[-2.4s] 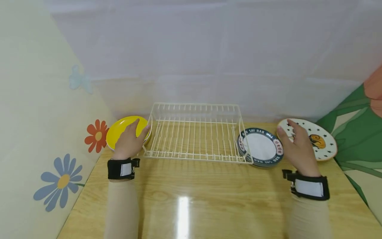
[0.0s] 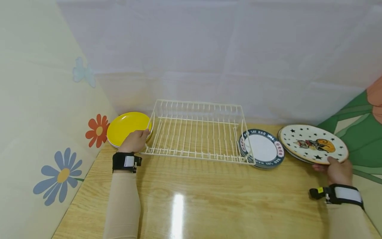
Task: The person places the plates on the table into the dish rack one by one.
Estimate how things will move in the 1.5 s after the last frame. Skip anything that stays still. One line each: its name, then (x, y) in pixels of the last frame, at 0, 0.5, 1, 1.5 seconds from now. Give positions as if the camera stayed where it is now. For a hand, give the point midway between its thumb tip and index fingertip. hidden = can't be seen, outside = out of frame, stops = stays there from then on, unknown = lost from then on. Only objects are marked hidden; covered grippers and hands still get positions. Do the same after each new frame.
orange-rimmed plate with stars and pumpkin cartoon: (314, 144) (317, 126) (306, 112) hidden
right hand: (340, 153) (349, 133) (345, 110) unknown

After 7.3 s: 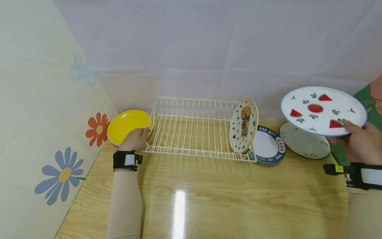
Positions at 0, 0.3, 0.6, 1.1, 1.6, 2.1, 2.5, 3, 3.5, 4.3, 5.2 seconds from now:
watermelon-pattern plate: hidden (306, 94) (282, 93) (248, 105) (239, 119) (236, 125) (235, 125) (233, 126) (229, 126) (231, 127) (244, 125)

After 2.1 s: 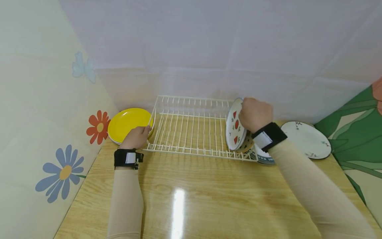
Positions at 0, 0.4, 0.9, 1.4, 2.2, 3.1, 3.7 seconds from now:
watermelon-pattern plate: (236, 124) (236, 125) (233, 125) (230, 126) (232, 127) (245, 125) (245, 125)
right hand: (256, 113) (256, 113) (246, 110) (235, 112) (238, 110) (267, 109) (273, 107)

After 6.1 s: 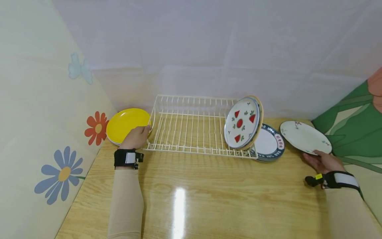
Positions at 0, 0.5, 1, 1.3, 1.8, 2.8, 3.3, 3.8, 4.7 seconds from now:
white floral plate with thin dark rim: hidden hidden (318, 126) (318, 113) (295, 92) (236, 117) (232, 123) (230, 125) (228, 125)

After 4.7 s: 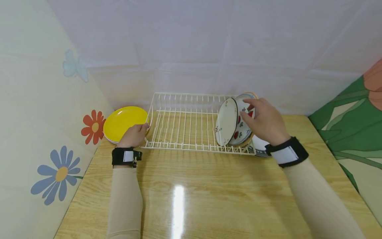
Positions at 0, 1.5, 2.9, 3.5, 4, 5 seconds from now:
small plate with blue lettered rim: (260, 141) (263, 138) (272, 136) (297, 122) (292, 101) (225, 111)
right hand: (250, 107) (290, 143) (301, 139) (325, 130) (328, 107) (244, 100)

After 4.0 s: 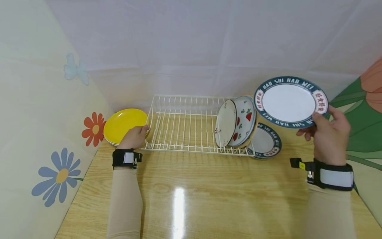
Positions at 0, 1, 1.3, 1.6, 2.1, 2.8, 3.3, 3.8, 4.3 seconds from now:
small plate with blue lettered rim: (291, 102) (224, 112) (221, 121) (218, 125) stops
right hand: (326, 108) (243, 102) (236, 112) (233, 110) (232, 109) (239, 104) (299, 106) (299, 132) (286, 145)

